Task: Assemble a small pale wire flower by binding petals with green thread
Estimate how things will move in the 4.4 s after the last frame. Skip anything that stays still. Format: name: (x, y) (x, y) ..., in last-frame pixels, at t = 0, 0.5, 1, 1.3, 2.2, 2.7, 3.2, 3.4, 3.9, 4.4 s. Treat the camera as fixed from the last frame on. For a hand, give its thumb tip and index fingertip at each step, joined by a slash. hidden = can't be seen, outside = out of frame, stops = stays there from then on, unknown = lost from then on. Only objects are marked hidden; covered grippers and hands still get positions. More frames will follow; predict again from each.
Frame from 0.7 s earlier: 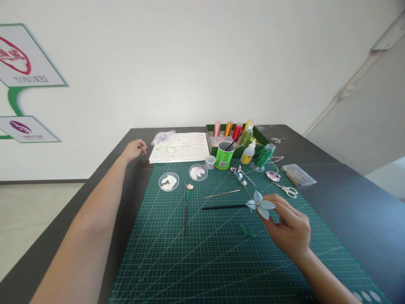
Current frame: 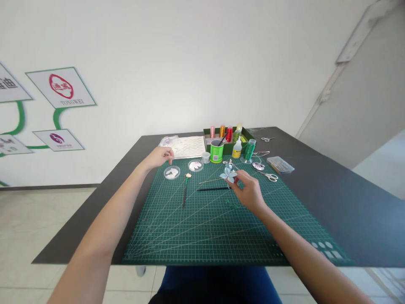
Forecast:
pale blue wire flower: (228, 173) (222, 172) (228, 175) (236, 179) (233, 134) (218, 140) (235, 163) (235, 176) (233, 175) (228, 175)
left hand: (172, 159)/(173, 160) (215, 178)/(215, 179) (211, 176)/(210, 178) (205, 183)/(206, 187) (269, 255)/(280, 244) (262, 245)/(275, 238) (224, 175)/(224, 172) (224, 196)/(226, 186) (245, 275)/(256, 249) (246, 272)/(257, 249)
right hand: (227, 179)/(230, 184) (223, 177)/(224, 181) (224, 182)/(227, 183) (232, 191)/(234, 194) (225, 136)/(228, 145) (214, 146)/(217, 150) (231, 171)/(232, 172) (231, 187)/(235, 187) (227, 184)/(232, 186) (222, 183)/(228, 186)

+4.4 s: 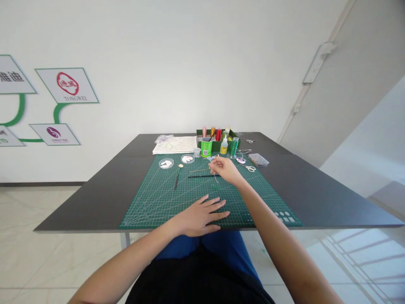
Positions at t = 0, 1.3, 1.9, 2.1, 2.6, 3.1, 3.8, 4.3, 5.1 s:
left hand: (221, 231)/(232, 215) (217, 232)/(230, 216) (218, 230)/(229, 216) (218, 231)/(229, 216) (220, 217)/(225, 208) (204, 173)/(205, 165) (205, 175)/(204, 176) (193, 165)/(194, 168) (175, 161)/(178, 162)
right hand: (207, 165)/(212, 168) (206, 164)/(211, 167) (205, 164)/(209, 167) (205, 164)/(209, 167) (206, 164)/(210, 167) (204, 169)/(207, 171) (208, 169)/(209, 172) (212, 164)/(214, 167) (215, 162)/(218, 165)

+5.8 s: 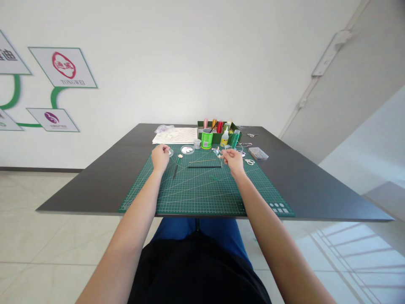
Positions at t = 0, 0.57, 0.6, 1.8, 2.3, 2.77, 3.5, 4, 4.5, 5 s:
pale blue wire flower: (222, 152) (222, 153) (222, 153) (207, 156) (196, 153) (196, 153) (198, 151) (203, 154) (204, 155) (197, 150)
left hand: (167, 150)/(169, 150) (165, 149)/(166, 145) (164, 148)/(165, 143) (211, 168)/(209, 169) (208, 166)/(207, 166) (206, 162)/(207, 166) (204, 160)/(203, 164) (207, 165)/(205, 168) (208, 165)/(204, 168) (205, 160)/(202, 163)
right hand: (220, 150)/(223, 154) (220, 150)/(223, 154) (220, 150)/(222, 154) (204, 163)/(207, 161) (210, 157)/(213, 157) (210, 156)/(213, 156) (206, 161)/(208, 159) (205, 164)/(206, 161) (206, 162)/(207, 160) (210, 161)/(209, 154)

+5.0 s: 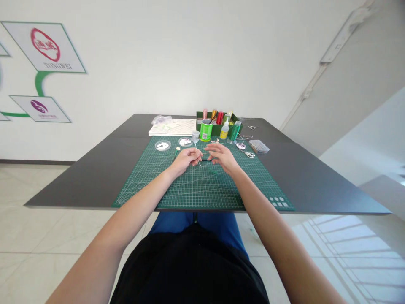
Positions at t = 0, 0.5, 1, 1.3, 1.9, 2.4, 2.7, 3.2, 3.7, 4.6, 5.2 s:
pale blue wire flower: (195, 142) (191, 139) (173, 133) (169, 133) (188, 136) (184, 133) (170, 128) (167, 130) (148, 123) (185, 127) (154, 115)
left hand: (203, 153)/(200, 156) (200, 149)/(196, 154) (186, 142)/(182, 145) (182, 141)/(180, 144) (197, 147)/(197, 148) (194, 142)/(191, 150) (180, 130)/(179, 142) (174, 135)/(174, 144) (160, 128)/(161, 130) (187, 135)/(183, 145) (161, 123)/(160, 133)
right hand: (208, 153)/(208, 147) (201, 163)/(196, 156) (206, 158)/(205, 160) (215, 153)/(215, 155) (210, 152)/(211, 156) (200, 146)/(200, 146) (209, 140)/(205, 148) (219, 152)/(219, 155) (222, 152)/(222, 156) (217, 149)/(215, 150) (243, 155)/(242, 157)

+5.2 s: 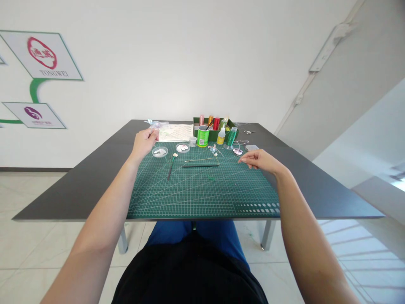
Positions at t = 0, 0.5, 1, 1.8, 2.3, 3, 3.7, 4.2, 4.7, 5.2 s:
pale blue wire flower: (151, 123) (158, 128) (177, 136) (194, 147) (192, 146) (163, 132) (172, 137) (170, 136) (167, 135) (180, 142)
long green thread strand: (244, 167) (271, 169) (287, 173) (283, 173) stops
left hand: (158, 131)/(157, 141) (164, 136)/(162, 145) (180, 142)/(176, 151) (202, 154)/(196, 162) (199, 153)/(193, 162) (170, 136)/(168, 147) (178, 140)/(173, 148) (181, 143)/(175, 150) (181, 142)/(176, 150) (192, 149)/(186, 157)
right hand: (240, 162)/(239, 164) (270, 161)/(270, 164) (296, 168)/(294, 163) (201, 159)/(200, 161) (206, 159)/(207, 162) (215, 151)/(212, 154) (243, 144)/(240, 146) (257, 149)/(254, 150) (251, 151)/(253, 147) (231, 148)/(232, 140)

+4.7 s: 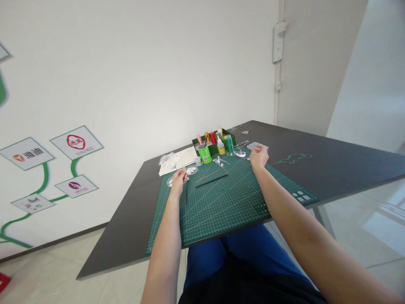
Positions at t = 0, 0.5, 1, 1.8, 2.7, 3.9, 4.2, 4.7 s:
pale blue wire flower: (173, 165) (185, 167) (192, 166) (194, 166) (196, 167) (197, 163) (203, 165) (201, 167)
left hand: (186, 166)/(185, 175) (197, 169)/(195, 177) (198, 171)/(199, 179) (203, 170)/(202, 179) (207, 173)/(203, 181) (202, 168)/(207, 172) (209, 170)/(214, 178) (209, 172)/(209, 179)
right hand: (253, 150)/(253, 146) (232, 155)/(229, 148) (209, 179)/(203, 164) (207, 181)/(202, 171) (210, 174)/(212, 177) (208, 171)/(209, 174) (209, 169)/(210, 172) (216, 161)/(217, 164)

